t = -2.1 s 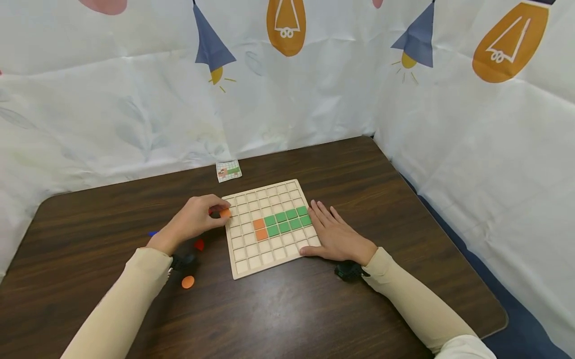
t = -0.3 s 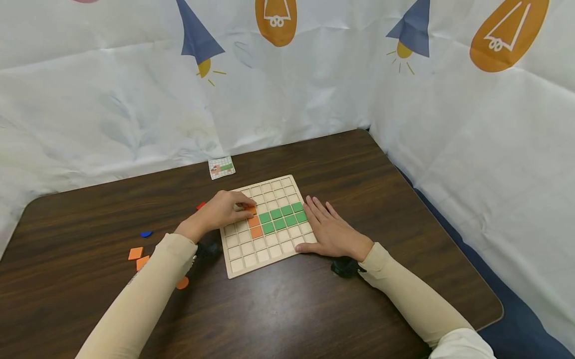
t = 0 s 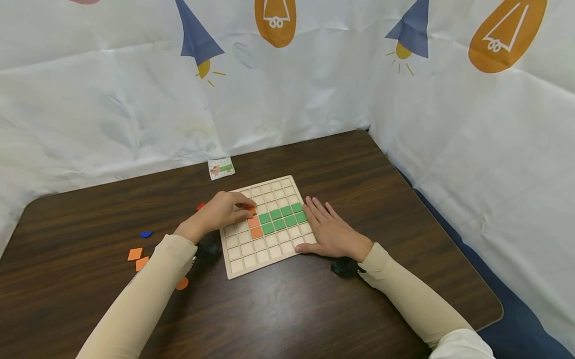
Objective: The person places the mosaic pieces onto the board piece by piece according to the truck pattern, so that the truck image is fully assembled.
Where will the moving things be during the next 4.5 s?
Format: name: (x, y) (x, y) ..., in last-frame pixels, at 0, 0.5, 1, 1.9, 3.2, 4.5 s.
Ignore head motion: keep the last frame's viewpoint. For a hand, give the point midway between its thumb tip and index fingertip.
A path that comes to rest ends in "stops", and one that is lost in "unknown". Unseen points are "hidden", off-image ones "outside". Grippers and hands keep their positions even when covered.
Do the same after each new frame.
red quarter-circle tile: (192, 243) (192, 243) (192, 243) (192, 243) (191, 244) (209, 229)
left hand: (244, 212) (245, 212) (245, 212) (194, 216) (180, 247) (198, 233)

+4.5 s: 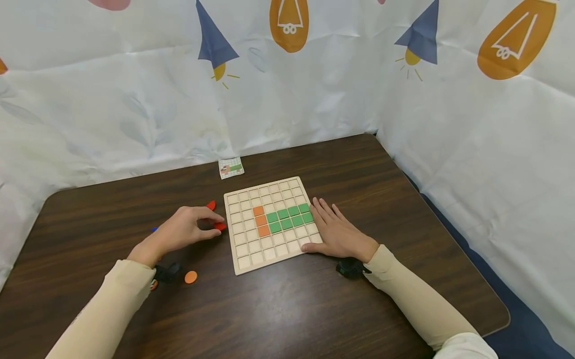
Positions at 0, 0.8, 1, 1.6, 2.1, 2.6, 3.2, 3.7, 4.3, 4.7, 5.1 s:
red quarter-circle tile: (220, 226) (238, 217) (241, 215) (247, 212) stops
left hand: (210, 230) (231, 221) (235, 220) (241, 216) (242, 215) (242, 216) (234, 213) (213, 209) (203, 206) (200, 203) (204, 204)

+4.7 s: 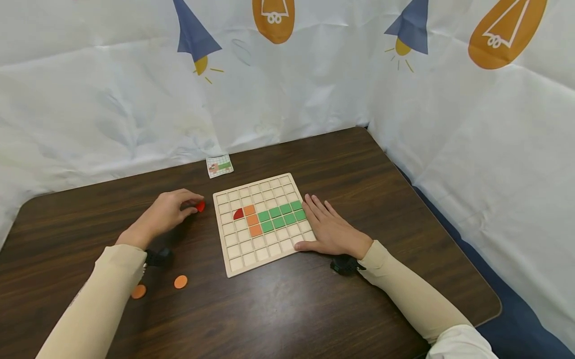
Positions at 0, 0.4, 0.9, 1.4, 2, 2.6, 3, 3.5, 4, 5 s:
red quarter-circle tile: (200, 206) (201, 206) (203, 208) (203, 209) (206, 213) (214, 222) (221, 224) (225, 225) stops
left hand: (187, 205) (192, 205) (191, 208) (191, 209) (197, 217) (206, 226) (214, 227) (219, 229) stops

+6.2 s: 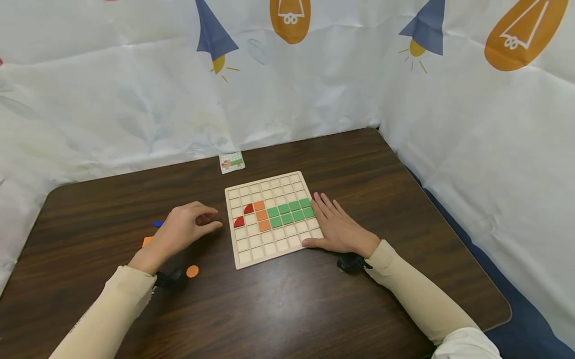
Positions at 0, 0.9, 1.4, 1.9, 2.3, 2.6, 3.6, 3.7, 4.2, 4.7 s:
blue semicircle tile: (159, 224) (159, 224) (157, 223) (156, 221) (155, 220) (159, 217) (192, 214) (195, 214) (213, 215) (226, 216)
left hand: (208, 221) (154, 210) (152, 221) (149, 222) (149, 220) (153, 219) (183, 217) (187, 216) (207, 217) (220, 218)

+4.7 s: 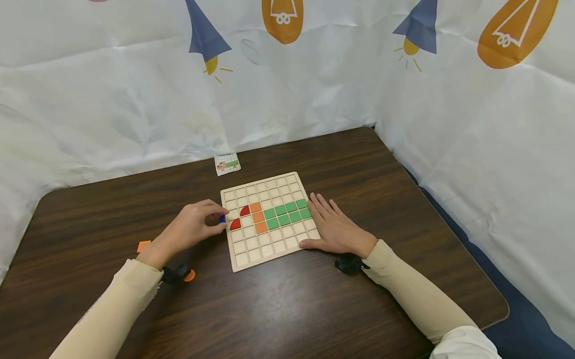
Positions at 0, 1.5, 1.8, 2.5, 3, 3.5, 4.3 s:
blue semicircle tile: (222, 218) (245, 219) stops
left hand: (216, 221) (240, 223) (240, 223) (241, 225) (239, 221) (220, 217) (179, 223)

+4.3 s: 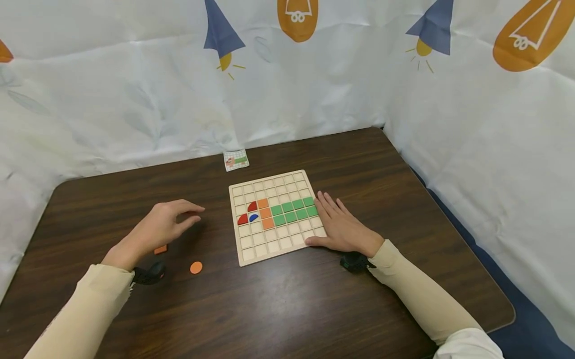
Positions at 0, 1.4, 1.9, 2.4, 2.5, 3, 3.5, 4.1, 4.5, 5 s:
orange square tile: hidden (154, 237) (155, 234) (172, 228) (177, 226) (203, 223) (228, 225) (248, 228) (255, 227) (256, 228)
left hand: (189, 217) (142, 240) (143, 238) (160, 232) (165, 230) (192, 226) (219, 229) (240, 231) (247, 231) (248, 232)

